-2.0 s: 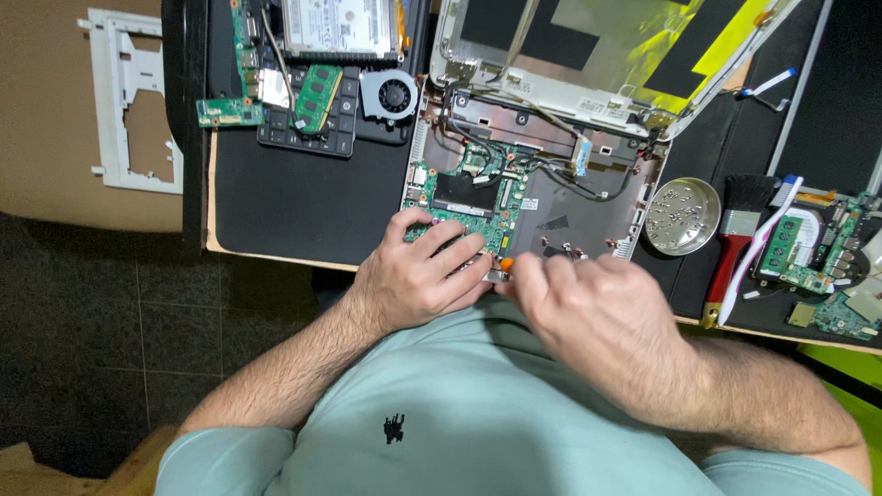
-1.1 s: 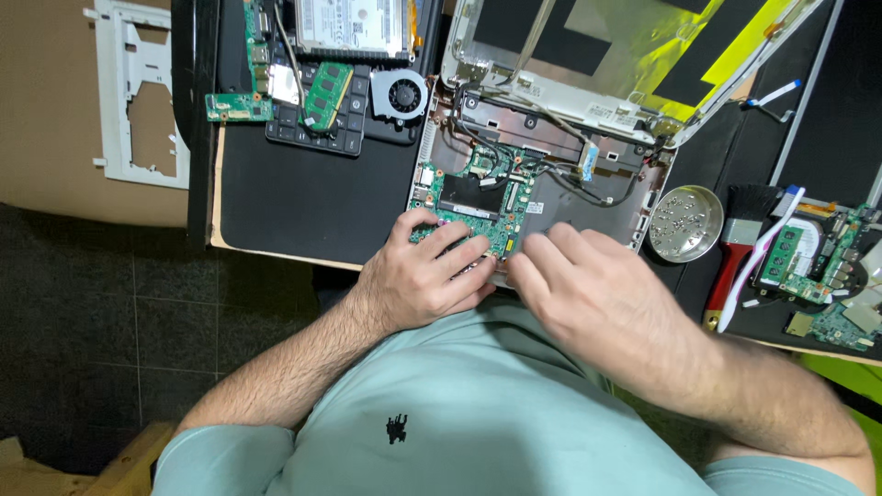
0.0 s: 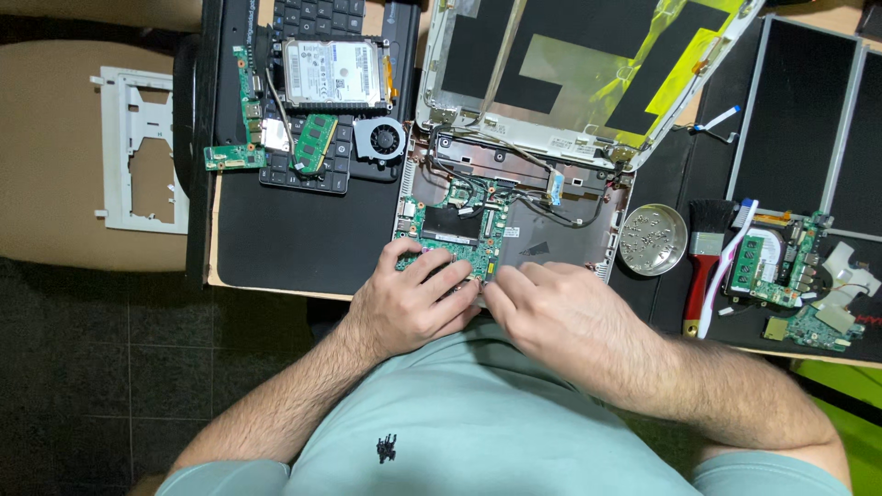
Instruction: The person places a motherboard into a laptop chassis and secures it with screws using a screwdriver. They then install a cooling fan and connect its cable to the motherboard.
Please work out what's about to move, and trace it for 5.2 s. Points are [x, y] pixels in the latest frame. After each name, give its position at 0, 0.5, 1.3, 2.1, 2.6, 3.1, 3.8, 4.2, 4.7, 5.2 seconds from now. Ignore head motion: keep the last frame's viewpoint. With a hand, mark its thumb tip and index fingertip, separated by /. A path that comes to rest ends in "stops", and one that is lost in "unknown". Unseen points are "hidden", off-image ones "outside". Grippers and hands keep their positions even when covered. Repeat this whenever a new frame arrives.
red and orange screwdriver: hidden hidden hidden hidden [517, 294] [690, 328] [724, 271] [725, 268] [724, 267] [739, 271]
left hand: [479, 294]/[469, 285] [479, 300]/[473, 286] [479, 299]/[471, 289] [480, 299]/[466, 292] [479, 302]/[476, 288] [482, 287]/[478, 268] [486, 285]/[472, 265] stops
right hand: [514, 294]/[518, 311] [510, 298]/[512, 301] [510, 289]/[510, 297] [513, 295]/[510, 299] [526, 301]/[531, 302] [688, 335]/[674, 313] [710, 247]/[718, 259] [713, 247]/[721, 258] [712, 246]/[718, 258] [730, 254]/[741, 261]

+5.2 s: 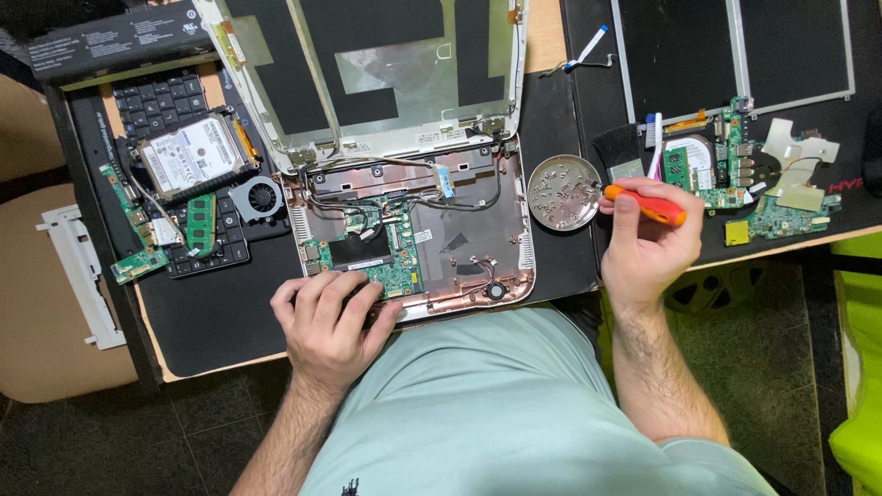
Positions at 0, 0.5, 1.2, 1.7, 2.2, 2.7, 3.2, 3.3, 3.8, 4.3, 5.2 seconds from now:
red and orange screwdriver: [642, 204] [511, 252] [424, 280] [418, 272] [415, 269] [420, 272] [417, 279] stops
left hand: [397, 300]/[381, 287] [367, 292]/[366, 288] [365, 294]/[358, 286] [343, 283]/[341, 282] [359, 286]/[351, 278] [359, 286]/[353, 277] [357, 285]/[358, 286] stops
right hand: [625, 190]/[643, 192] [496, 249]/[509, 244] [397, 285]/[419, 273] [392, 276]/[415, 264] [395, 274]/[413, 262] [396, 277]/[419, 263] [393, 285]/[414, 271] [393, 284]/[415, 270] [397, 284]/[420, 270] [398, 286]/[424, 269] [391, 289]/[415, 273]

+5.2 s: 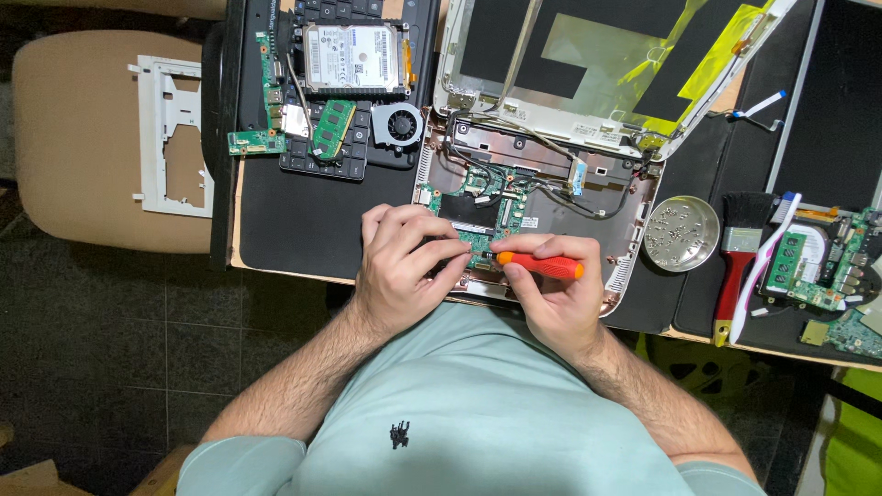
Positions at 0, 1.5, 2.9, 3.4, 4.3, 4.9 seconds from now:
red and orange screwdriver: [535, 263] [471, 256] [455, 265] stops
left hand: [466, 246]/[466, 249] [430, 288]/[406, 263] [420, 290]/[404, 259] [418, 291]/[401, 261] [403, 256]/[399, 261] [403, 272]/[395, 264]
right hand: [506, 261]/[539, 255] [445, 263]/[467, 233] [435, 269]/[448, 257] [436, 273]/[452, 260] [437, 272]/[458, 259] [436, 272]/[451, 260]

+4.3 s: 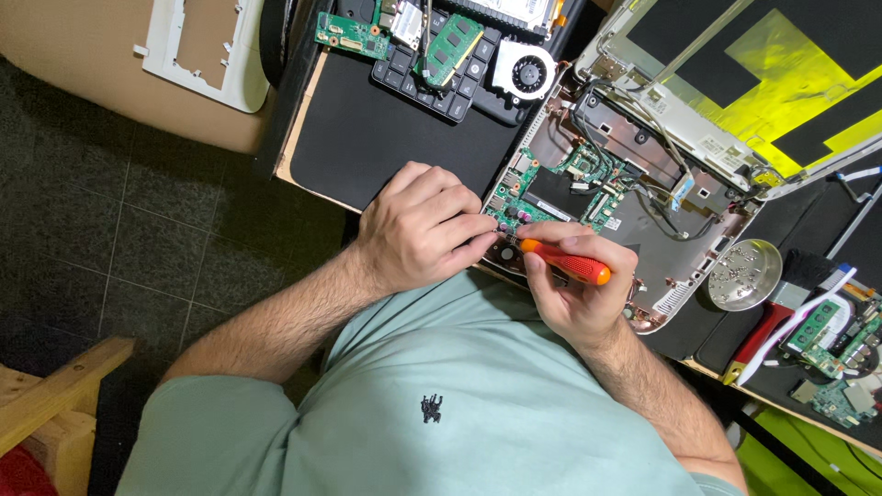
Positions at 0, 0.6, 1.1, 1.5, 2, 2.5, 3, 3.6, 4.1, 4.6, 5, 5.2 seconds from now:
red and orange screwdriver: [560, 259] [550, 255] [545, 248] [564, 238] [567, 239] [565, 241] [559, 247] [565, 244] [553, 246] [542, 255] hidden hidden
left hand: [499, 225]/[490, 227] [494, 242]/[482, 230] [491, 242]/[481, 231] [497, 241]/[487, 228] [498, 226]/[497, 222] [500, 222]/[498, 222] [496, 217]/[488, 226] [504, 230]/[488, 223] [501, 231]/[482, 229] [503, 235]/[482, 231] [506, 240]/[488, 231] [507, 240]/[489, 231]
right hand: [527, 252]/[562, 246] [521, 249]/[550, 243] [518, 245]/[544, 237] [537, 238]/[572, 227] [538, 242]/[574, 225] [537, 242]/[572, 228] [529, 246]/[567, 235] [536, 242]/[570, 233] [524, 244]/[557, 234] [509, 245]/[536, 244] [514, 260]/[513, 258] [532, 260]/[531, 249]

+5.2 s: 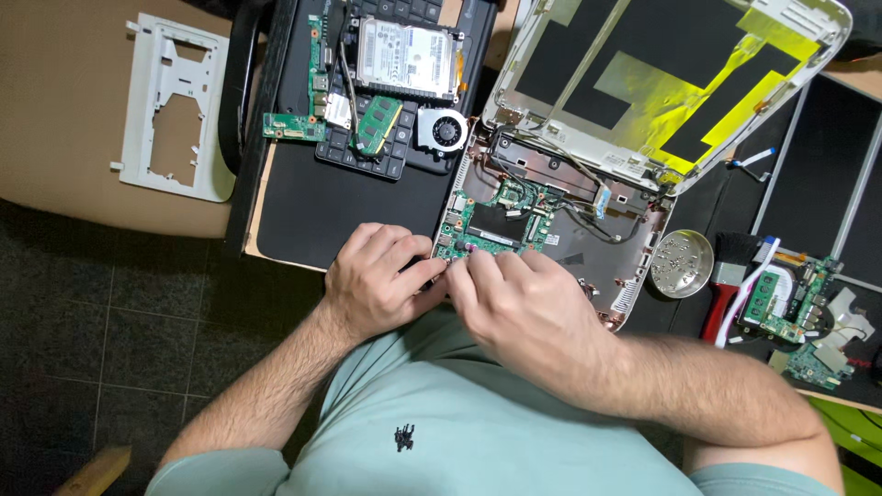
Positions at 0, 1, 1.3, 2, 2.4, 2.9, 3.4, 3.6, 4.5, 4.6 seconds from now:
red and orange screwdriver: hidden hidden hidden [458, 270] hidden hidden hidden hidden [681, 344] [732, 321]
left hand: [456, 272]/[438, 266] [459, 276]/[440, 268] [458, 280]/[441, 268] [451, 270]/[432, 270] [452, 274]/[428, 269] [453, 272]/[422, 274] [457, 272]/[430, 274] [458, 268]/[441, 270] [491, 272]/[472, 255] [495, 280]/[475, 250]
right hand: [474, 284]/[472, 276] [474, 286]/[489, 272] [476, 292]/[484, 276] [471, 287]/[486, 276] [481, 264]/[489, 279] [479, 271]/[473, 278] [460, 278]/[465, 279] [470, 276]/[476, 264] [661, 339]/[656, 330] [727, 316]/[715, 310]

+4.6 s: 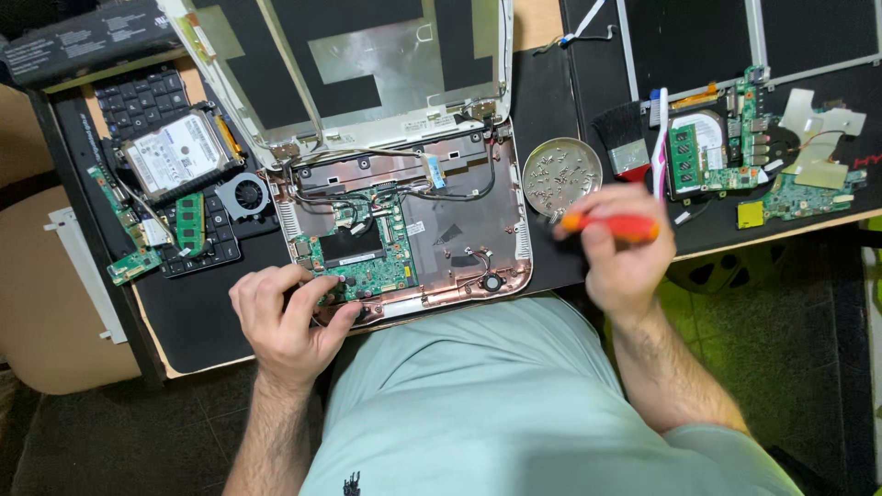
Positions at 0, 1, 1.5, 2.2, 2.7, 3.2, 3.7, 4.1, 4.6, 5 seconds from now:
red and orange screwdriver: [606, 225] [594, 188] [603, 193] [592, 196] [530, 225] [474, 229] [351, 218] [341, 217] [348, 218] [348, 222]
left hand: [358, 302]/[333, 282] [360, 301]/[337, 281] [358, 301]/[336, 282] [357, 298]/[335, 282] [343, 291]/[326, 282] [290, 303]/[301, 296] [319, 283]/[300, 271] [305, 265]/[298, 264] stops
right hand: [590, 225]/[592, 218] [571, 178]/[594, 180] [585, 180]/[603, 186] [570, 186]/[592, 190] [502, 223]/[531, 216] [454, 228]/[480, 217] [331, 233]/[348, 207] stops

